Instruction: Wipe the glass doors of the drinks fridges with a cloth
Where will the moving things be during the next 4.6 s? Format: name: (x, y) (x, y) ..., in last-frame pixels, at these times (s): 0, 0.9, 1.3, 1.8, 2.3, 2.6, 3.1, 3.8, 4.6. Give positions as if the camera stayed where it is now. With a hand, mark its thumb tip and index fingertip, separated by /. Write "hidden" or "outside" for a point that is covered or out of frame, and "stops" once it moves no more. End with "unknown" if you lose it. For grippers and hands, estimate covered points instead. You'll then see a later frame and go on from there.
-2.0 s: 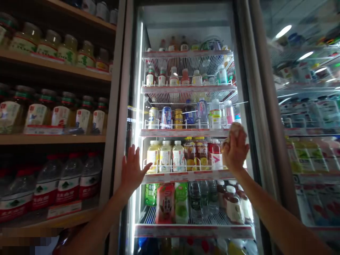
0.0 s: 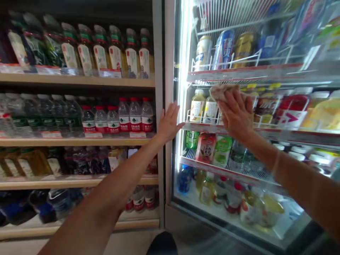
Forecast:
beige cleaning cloth: (226, 96) (259, 154) (267, 157) (257, 161) (307, 148) (294, 174) (274, 150) (195, 163) (202, 172)
left hand: (184, 123)/(180, 107) (227, 155)/(225, 137) unknown
right hand: (218, 122)/(215, 110) (257, 166)/(247, 153) (263, 169)/(258, 155) (255, 172)/(247, 160) (282, 172)/(281, 157) (291, 188)/(282, 173) (257, 171)/(262, 158) (196, 175)/(187, 165) (208, 183)/(197, 171)

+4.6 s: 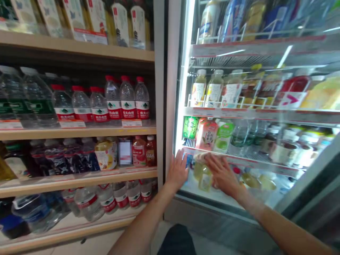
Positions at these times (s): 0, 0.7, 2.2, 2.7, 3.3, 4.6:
beige cleaning cloth: (208, 158) (258, 171) (273, 151) outside (264, 143) (291, 138)
left hand: (186, 167)/(188, 153) (231, 168)/(240, 156) (243, 158)/(245, 145) (237, 153)/(240, 138) (236, 153)/(240, 138) (228, 151)/(225, 132)
right hand: (214, 168)/(203, 157) (262, 178)/(252, 165) (269, 162)/(270, 148) (299, 155)/(325, 142) (264, 156)/(265, 142) (269, 153)/(278, 139)

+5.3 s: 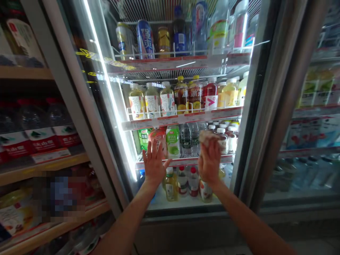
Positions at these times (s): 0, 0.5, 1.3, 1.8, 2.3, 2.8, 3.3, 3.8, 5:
beige cleaning cloth: (209, 140) (210, 139) (234, 127) (196, 142) (232, 133) (211, 136) (208, 130) (189, 133) (168, 139)
left hand: (170, 156)/(161, 141) (170, 157)/(161, 142) (169, 157)/(162, 142) (168, 156)/(162, 143) (169, 157)/(162, 143) (170, 157)/(162, 143) (169, 158)/(163, 144) (195, 146)/(193, 134) (172, 150)/(172, 138)
right hand: (204, 154)/(205, 141) (204, 154)/(202, 142) (214, 143)/(221, 130) (202, 152)/(198, 140) (215, 149)/(220, 136) (206, 150)/(208, 136) (199, 149)/(199, 136) (199, 153)/(201, 135) (202, 144)/(203, 132)

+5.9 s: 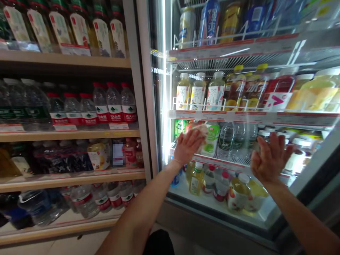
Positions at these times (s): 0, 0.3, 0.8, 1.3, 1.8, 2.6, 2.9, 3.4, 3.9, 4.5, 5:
beige cleaning cloth: (197, 133) (219, 155) (183, 124) (198, 133) (206, 137) (177, 115) (181, 118) (209, 135) (204, 127) (199, 125) (250, 121)
left hand: (195, 144)/(201, 136) (205, 156)/(217, 153) (191, 137)/(191, 125) (198, 145)/(203, 135) (202, 146)/(209, 139) (190, 131)/(188, 119) (196, 135)/(198, 123) (201, 140)/(209, 130) (209, 143)/(215, 133) (182, 144)/(177, 127) (187, 139)/(178, 121)
right hand: (251, 151)/(257, 136) (251, 151)/(258, 136) (252, 150)/(257, 135) (252, 149)/(258, 135) (252, 149)/(259, 135) (252, 149)/(258, 135) (252, 149)/(258, 136) (252, 149)/(258, 135) (244, 148)/(252, 133) (191, 133)/(188, 128) (246, 136)/(247, 121)

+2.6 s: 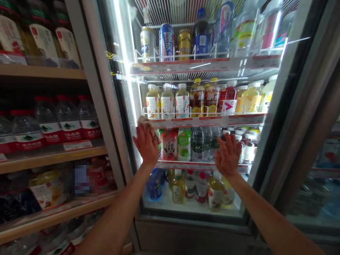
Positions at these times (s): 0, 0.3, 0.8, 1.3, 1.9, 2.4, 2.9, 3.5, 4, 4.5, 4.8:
beige cleaning cloth: (147, 127) (152, 130) (180, 143) (176, 136) (170, 135) (211, 127) (262, 125) (219, 134) (244, 121) (257, 113) (267, 110)
left hand: (162, 142)/(158, 131) (169, 145)/(168, 134) (175, 148)/(179, 139) (182, 150)/(186, 141) (157, 155)/(150, 139) (161, 149)/(149, 133) (173, 140)/(159, 124) stops
right hand: (217, 151)/(219, 138) (217, 151)/(219, 139) (218, 151)/(219, 138) (210, 151)/(213, 138) (163, 144)/(161, 139) (210, 140)/(208, 127) (237, 138)/(243, 124) (220, 146)/(220, 131) (230, 134)/(234, 119) (231, 130)/(239, 115) (233, 125)/(241, 109)

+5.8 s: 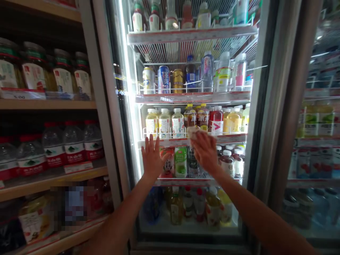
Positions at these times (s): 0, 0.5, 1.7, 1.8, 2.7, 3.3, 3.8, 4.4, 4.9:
beige cleaning cloth: (196, 135) (205, 123) (153, 127) (164, 120) (166, 121) (151, 111) (127, 104) (166, 89) (240, 75)
left hand: (170, 152)/(158, 136) (169, 153)/(158, 137) (160, 133)/(157, 123) (174, 130)/(168, 118) (164, 129)/(165, 117) (160, 120)/(160, 107) (139, 107)/(129, 95) (155, 109)/(145, 91) (152, 108)/(144, 93)
right hand: (195, 148)/(190, 137) (193, 141)/(191, 128) (209, 134)/(209, 122) (209, 135)/(208, 122) (209, 134)/(208, 123) (210, 134)/(208, 122) (210, 133)/(208, 122) (160, 101)/(159, 89) (222, 85)/(229, 72)

